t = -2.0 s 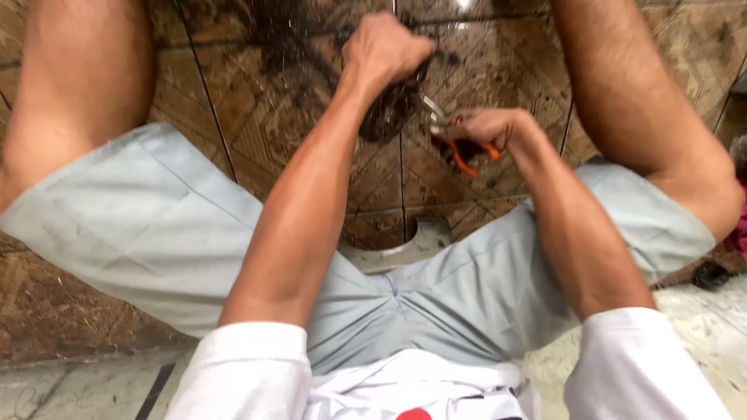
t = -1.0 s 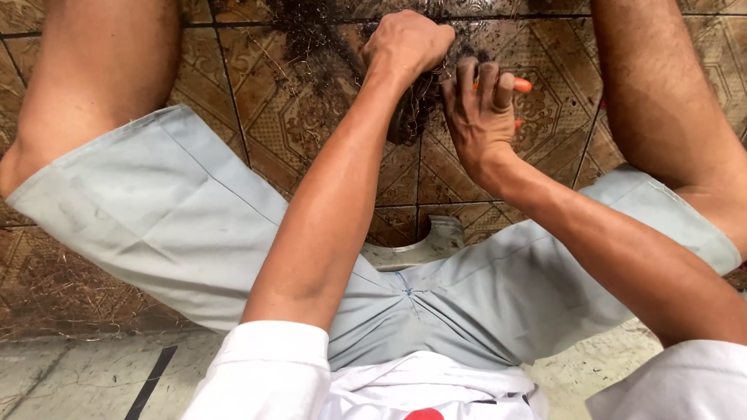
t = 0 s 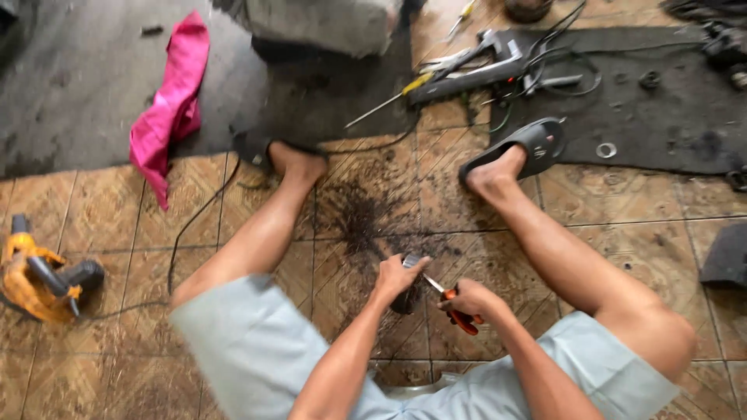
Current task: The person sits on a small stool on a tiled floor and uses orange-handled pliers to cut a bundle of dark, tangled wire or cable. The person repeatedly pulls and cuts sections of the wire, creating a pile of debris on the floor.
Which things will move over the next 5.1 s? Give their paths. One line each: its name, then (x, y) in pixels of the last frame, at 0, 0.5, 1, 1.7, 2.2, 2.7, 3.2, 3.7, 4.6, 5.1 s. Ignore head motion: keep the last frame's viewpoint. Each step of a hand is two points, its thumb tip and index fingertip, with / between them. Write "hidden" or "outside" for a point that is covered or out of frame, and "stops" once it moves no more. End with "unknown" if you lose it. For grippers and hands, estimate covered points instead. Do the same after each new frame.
orange-handled needle-nose pliers: (451, 300) (446, 291) (432, 334) (429, 279) (429, 272) (414, 268) (415, 268) (414, 277) (416, 275) (435, 268)
motor stator with dark tangled wire: (407, 286) (402, 263) (392, 256) (393, 257) (399, 253) (401, 256) stops
left hand: (424, 259)/(408, 268) (414, 241)/(402, 244) (399, 230)/(395, 236) (391, 225)/(384, 236) (403, 224)/(401, 236) stops
right hand: (446, 302)/(455, 304) (441, 295)/(448, 289) (428, 340)/(449, 320) (430, 277)/(433, 275) (430, 274)/(434, 271) (396, 282)/(424, 259) (415, 284)/(411, 277) (431, 281)/(434, 269) (402, 306)/(423, 258) (440, 287)/(436, 263)

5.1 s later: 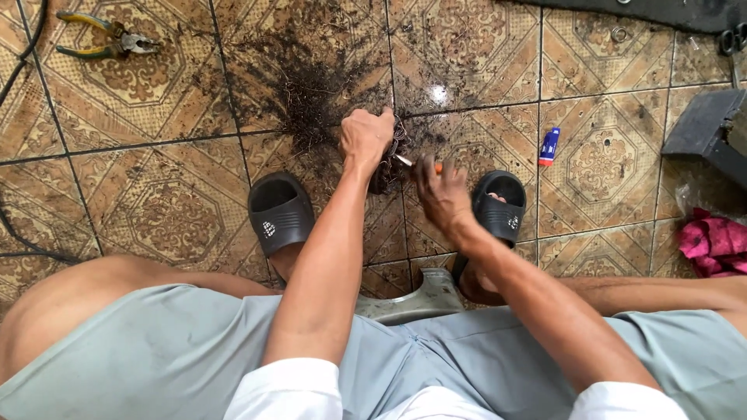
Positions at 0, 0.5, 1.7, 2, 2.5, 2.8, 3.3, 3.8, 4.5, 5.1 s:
orange-handled needle-nose pliers: (425, 167) (431, 157) (465, 174) (414, 218) (423, 205) (422, 205) (419, 209) (427, 201) stops
left hand: (389, 116)/(378, 129) (393, 116)/(379, 128) (384, 122)/(378, 136) (383, 112)/(380, 141) (390, 118)/(382, 146) (391, 119)/(383, 145) (408, 124)/(397, 146) (395, 117)/(384, 142) stops
right hand: (432, 190)/(425, 160) (444, 162)/(438, 149) (464, 202)/(474, 202) (407, 233)/(405, 219) (417, 220)/(418, 214) (409, 222)/(414, 213) (426, 226)/(432, 212) (418, 207)/(429, 198) (416, 211)/(428, 219) (433, 220)/(441, 186)

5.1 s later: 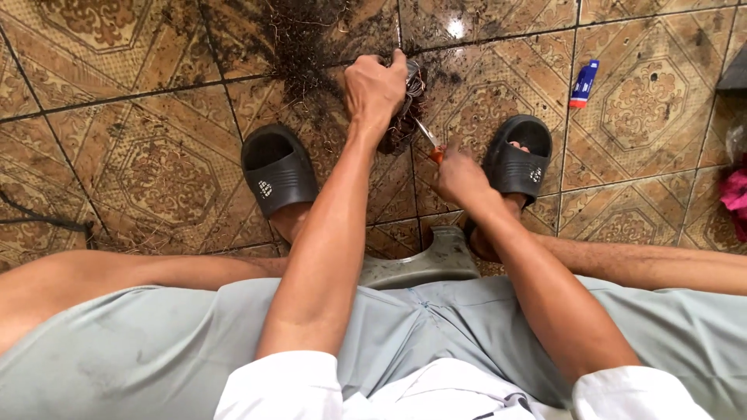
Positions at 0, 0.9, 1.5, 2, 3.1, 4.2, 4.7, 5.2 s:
orange-handled needle-nose pliers: (438, 153) (443, 146) (446, 140) (450, 162) (422, 150) (456, 142) (442, 119) (443, 159)
motor stator with dark tangled wire: (403, 108) (402, 109) (405, 106) (398, 113) (388, 97) (383, 97) (373, 119) (378, 89)
left hand: (397, 50)/(389, 82) (400, 51)/(392, 81) (403, 49)/(393, 78) (416, 65)/(382, 63) (405, 55)/(364, 44) (401, 70)/(369, 82) (369, 72)/(349, 94) (365, 65)/(368, 98)
right hand: (445, 172)/(454, 133) (430, 150)/(440, 154) (434, 145)/(435, 145) (451, 181)/(453, 183) (413, 162)/(419, 162) (452, 159)/(459, 147) (453, 142)/(455, 107) (440, 175)/(432, 176)

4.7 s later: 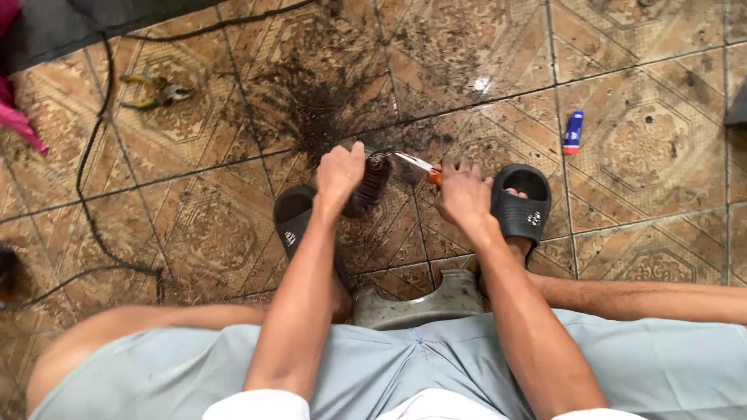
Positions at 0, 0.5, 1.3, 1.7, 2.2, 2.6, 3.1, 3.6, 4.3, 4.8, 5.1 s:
orange-handled needle-nose pliers: (435, 174) (433, 209) (409, 190) (407, 186) (404, 186) (406, 188) (412, 178) (412, 178) (406, 178) (400, 179) (401, 173)
motor stator with dark tangled wire: (370, 178) (370, 155) (362, 158) (362, 160) (365, 149) (363, 148) (373, 148) (370, 146) (369, 146) (374, 142) (368, 147)
left hand: (361, 144)/(351, 160) (356, 139)/(364, 162) (336, 144)/(352, 176) (337, 149)/(348, 182) (353, 130)/(352, 161) (358, 130)/(354, 159) (379, 126)/(363, 157) (374, 120)/(359, 151) (375, 124)/(360, 153) (384, 118)/(367, 146) (381, 119)/(367, 146)
right hand: (446, 192)/(447, 163) (430, 223)/(426, 224) (409, 190)/(403, 195) (404, 178)/(397, 191) (414, 190)/(418, 168) (396, 196)/(400, 203) (403, 190)/(409, 165) (401, 187)/(410, 169) (402, 182)/(404, 192) (396, 187)/(401, 194) (404, 188)/(405, 195)

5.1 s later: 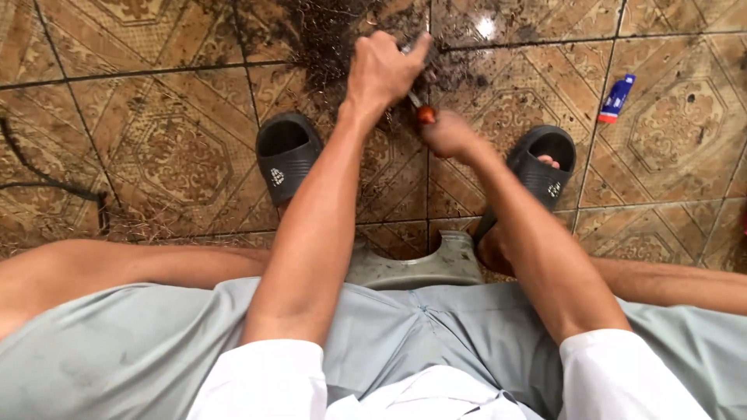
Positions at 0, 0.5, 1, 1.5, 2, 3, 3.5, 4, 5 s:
orange-handled needle-nose pliers: (425, 113) (429, 119) (411, 121) (451, 129) (457, 120) (465, 109) (462, 106) (434, 131) (435, 134)
left hand: (426, 37)/(402, 70) (424, 45)/(394, 79) (419, 38)/(395, 74) (430, 33)/(402, 73) (415, 23)/(396, 65) (411, 24)/(395, 68) (413, 25)/(397, 66) (420, 27)/(401, 66) (426, 39)/(409, 74)
right hand: (424, 132)/(424, 142) (423, 118)/(430, 129) (423, 121)/(425, 121) (452, 142)/(461, 131) (470, 151)/(468, 102) (486, 144)/(451, 98) (494, 137)/(445, 87) (435, 132)/(430, 135) (423, 141)/(429, 135)

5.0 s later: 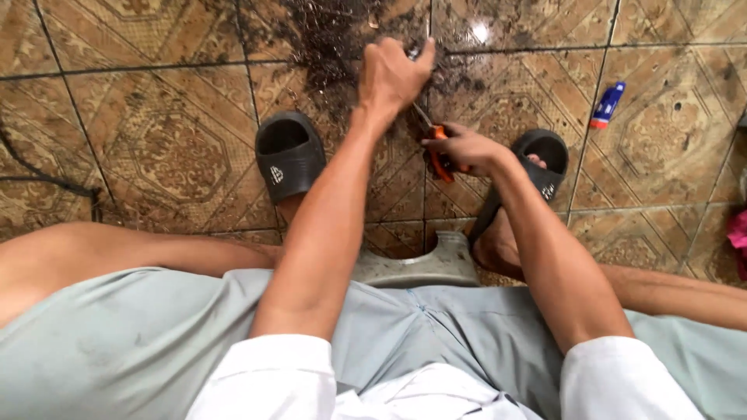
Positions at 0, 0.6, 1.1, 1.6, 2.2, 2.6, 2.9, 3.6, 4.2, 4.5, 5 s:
orange-handled needle-nose pliers: (435, 135) (437, 132) (435, 137) (436, 131) (433, 136) (435, 136) (469, 146) (484, 142) (426, 174) (423, 168) (421, 165)
motor stator with dark tangled wire: (409, 77) (411, 71) (408, 74) (405, 64) (401, 72) (410, 75) (431, 73) (399, 105) (403, 110) (399, 107) (392, 101)
left hand: (429, 42)/(412, 75) (415, 29)/(401, 66) (419, 37)/(400, 73) (400, 21)/(390, 62) (397, 25)/(382, 65) (430, 28)/(410, 61) (461, 32)/(421, 58) (405, 116)/(391, 54) (430, 70)/(400, 51) (425, 73)/(401, 56) (414, 67)/(392, 59)
right hand: (423, 142)/(429, 136) (435, 146)/(438, 150) (426, 141)/(431, 130) (443, 144)/(439, 132) (418, 140)/(424, 140) (427, 151)/(433, 115) (461, 161)/(472, 151) (474, 169)/(478, 145) (424, 180)/(423, 157) (421, 170)/(414, 162) (413, 175)/(415, 168)

